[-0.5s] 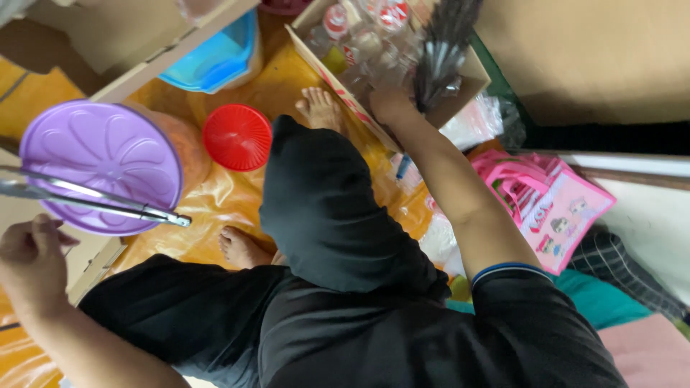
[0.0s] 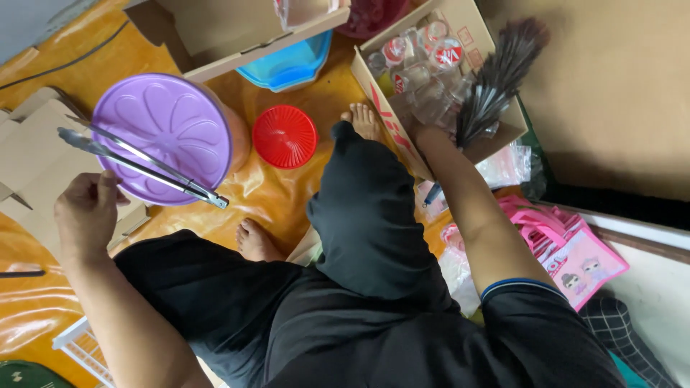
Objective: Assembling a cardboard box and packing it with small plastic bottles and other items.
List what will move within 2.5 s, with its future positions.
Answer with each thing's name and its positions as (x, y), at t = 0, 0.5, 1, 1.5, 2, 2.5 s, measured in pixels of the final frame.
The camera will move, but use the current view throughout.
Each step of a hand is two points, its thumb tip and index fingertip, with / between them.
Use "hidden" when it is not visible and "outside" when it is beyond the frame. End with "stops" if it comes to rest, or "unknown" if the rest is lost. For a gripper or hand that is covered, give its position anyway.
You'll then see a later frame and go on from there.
thin wrapped drinking straw: hidden hidden hidden (391, 44) (273, 2) hidden
left hand: (107, 173)/(115, 190) (110, 178)/(117, 192) (111, 180)/(117, 193) (106, 182)/(114, 192) (100, 191)/(110, 206) (99, 193)/(107, 210)
right hand: (406, 135)/(408, 123) (395, 120)/(399, 121) (392, 118)/(396, 135) (424, 27)/(436, 30) outside/(301, 11) (288, 36)/(278, 16)

